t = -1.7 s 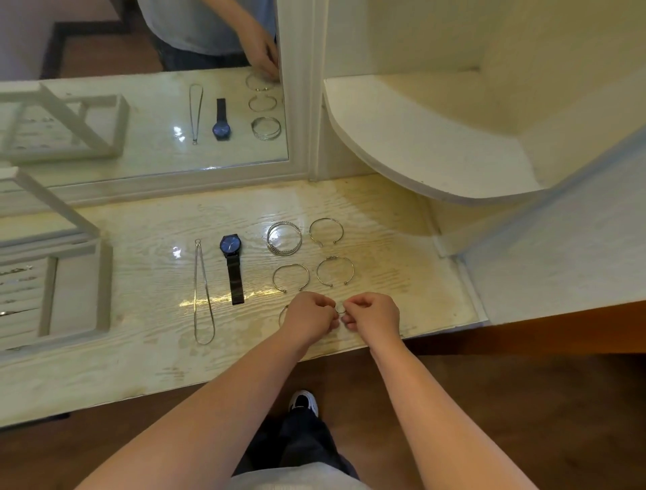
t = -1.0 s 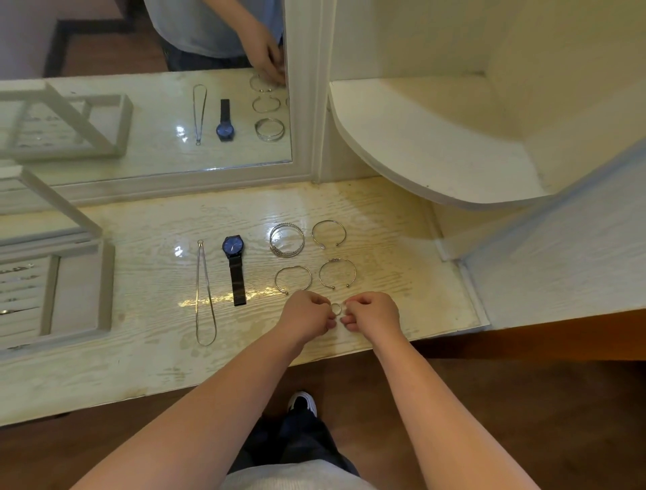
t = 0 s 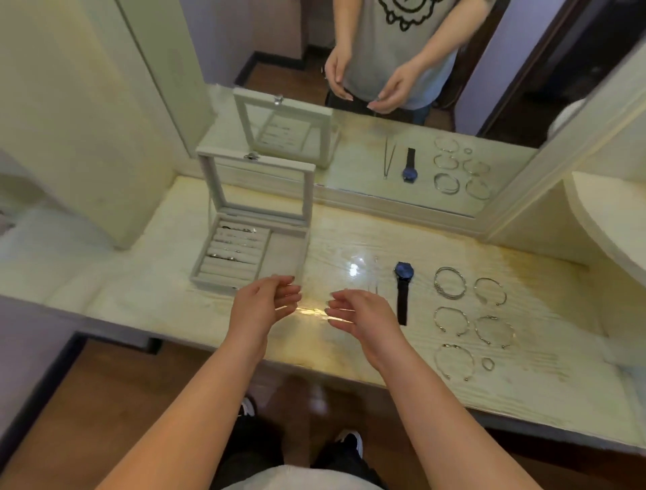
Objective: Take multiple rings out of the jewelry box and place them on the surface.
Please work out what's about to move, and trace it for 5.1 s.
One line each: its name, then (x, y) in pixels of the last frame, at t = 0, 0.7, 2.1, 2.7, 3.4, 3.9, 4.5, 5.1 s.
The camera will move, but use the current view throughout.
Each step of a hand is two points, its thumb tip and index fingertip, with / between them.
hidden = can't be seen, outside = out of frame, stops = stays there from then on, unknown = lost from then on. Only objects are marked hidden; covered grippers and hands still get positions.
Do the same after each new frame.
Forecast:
silver band ring: (231, 260) (231, 260) (224, 239) (248, 251) (344, 302) (483, 353) (512, 368) (513, 371)
left hand: (277, 280)/(293, 281) (182, 244)/(196, 248) (211, 245)/(221, 241) (244, 252)/(247, 246) (339, 302)/(340, 299) (478, 353)/(478, 350) (504, 368)/(510, 366) (501, 361)/(517, 368)
right hand: (342, 295)/(331, 296) (245, 262)/(237, 263) (227, 245)/(228, 244) (253, 250)/(249, 251) (348, 299)/(347, 301) (488, 351)/(488, 353) (514, 372)/(516, 371) (514, 371)/(516, 370)

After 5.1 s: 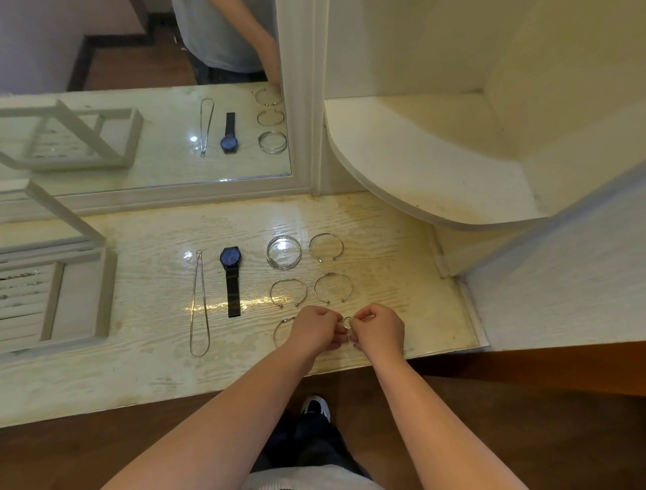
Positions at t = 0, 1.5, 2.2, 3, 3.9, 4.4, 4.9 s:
left hand: (331, 319)/(345, 321) (96, 356)/(115, 342) outside outside outside outside outside
right hand: (352, 322)/(350, 321) (185, 306)/(180, 311) outside outside outside outside outside

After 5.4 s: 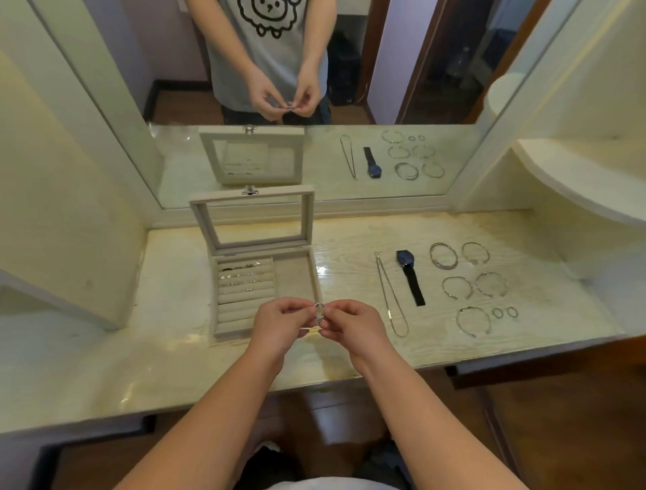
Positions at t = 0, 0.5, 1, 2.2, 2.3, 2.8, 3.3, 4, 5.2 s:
silver band ring: (319, 310) (447, 317) (503, 317) (508, 326) stops
left hand: (314, 310)/(315, 307) (447, 316)/(448, 312) (502, 317)/(504, 312) (501, 329)/(520, 327) (501, 328)/(517, 326) (496, 312)/(502, 315) (424, 305)/(437, 305) (283, 330)/(295, 326) (221, 285)/(233, 281)
right hand: (323, 310)/(323, 310) (451, 316)/(449, 315) (505, 316)/(505, 314) (519, 328)/(514, 330) (521, 328)/(513, 331) (522, 310)/(521, 313) (465, 285)/(461, 290) (324, 308)/(319, 313) (252, 265)/(247, 261)

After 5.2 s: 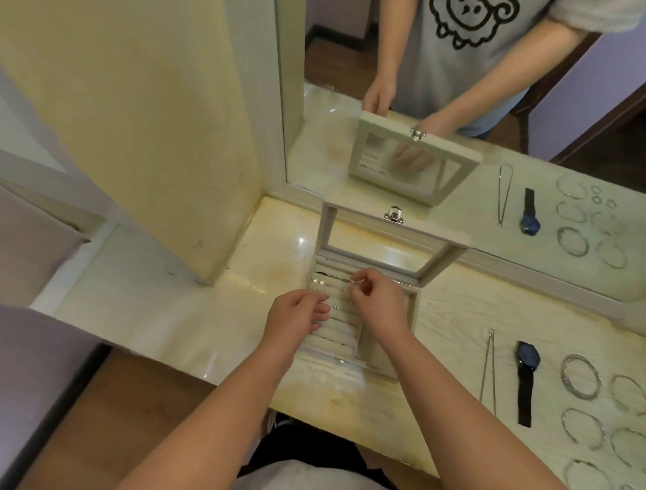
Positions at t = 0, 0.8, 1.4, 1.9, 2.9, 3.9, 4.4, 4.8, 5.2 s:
ornate silver ring: (338, 278) (344, 279) (350, 274) (381, 293) (579, 423) outside outside outside outside
left hand: (316, 296)/(328, 297) (320, 297)/(334, 296) (344, 276)/(348, 272) (372, 289)/(375, 292) (552, 408)/(560, 411) outside outside outside outside
right hand: (353, 286)/(349, 279) (352, 278)/(351, 276) (352, 270)/(348, 272) (394, 296)/(390, 294) (576, 416)/(563, 418) outside outside outside outside

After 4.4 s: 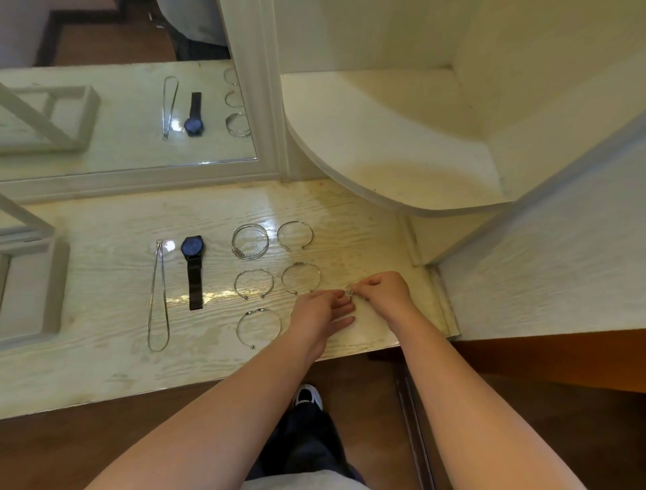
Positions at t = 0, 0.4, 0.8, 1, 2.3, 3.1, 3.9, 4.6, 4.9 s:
left hand: (339, 303)/(346, 296) (341, 298)/(345, 297) (338, 296)/(344, 295) (327, 287)/(335, 285) outside outside outside outside outside
right hand: (348, 286)/(352, 291) (346, 282)/(351, 286) (350, 276)/(356, 283) (365, 262)/(360, 275) outside outside outside outside outside

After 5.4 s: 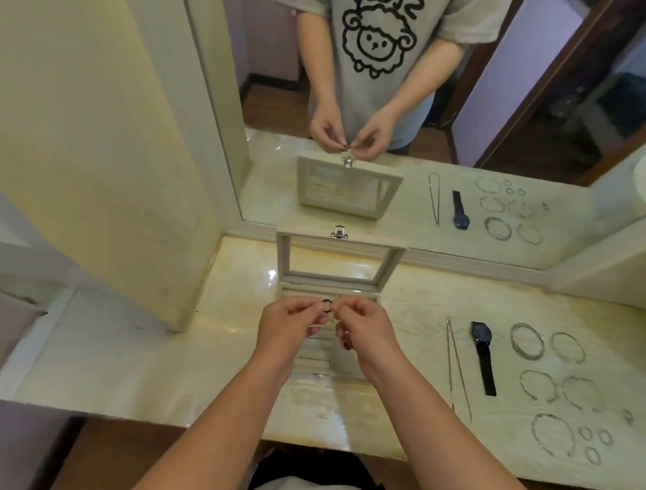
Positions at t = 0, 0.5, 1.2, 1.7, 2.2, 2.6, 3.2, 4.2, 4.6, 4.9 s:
black ring: (327, 305) (405, 362) (572, 424) outside outside outside (641, 443) stops
left hand: (322, 306)/(325, 304) (398, 360)/(402, 360) (565, 422)/(567, 420) outside (641, 450)/outside (636, 448)/outside (634, 437)/(642, 437) (520, 398)/(531, 396) (491, 430)/(509, 427) (481, 451)/(498, 444)
right hand: (333, 307)/(330, 306) (410, 362)/(407, 359) (574, 423)/(571, 419) outside outside (645, 445)/outside outside/(641, 432) outside/(638, 411) (609, 410)/(591, 413) (596, 418)/(579, 424)

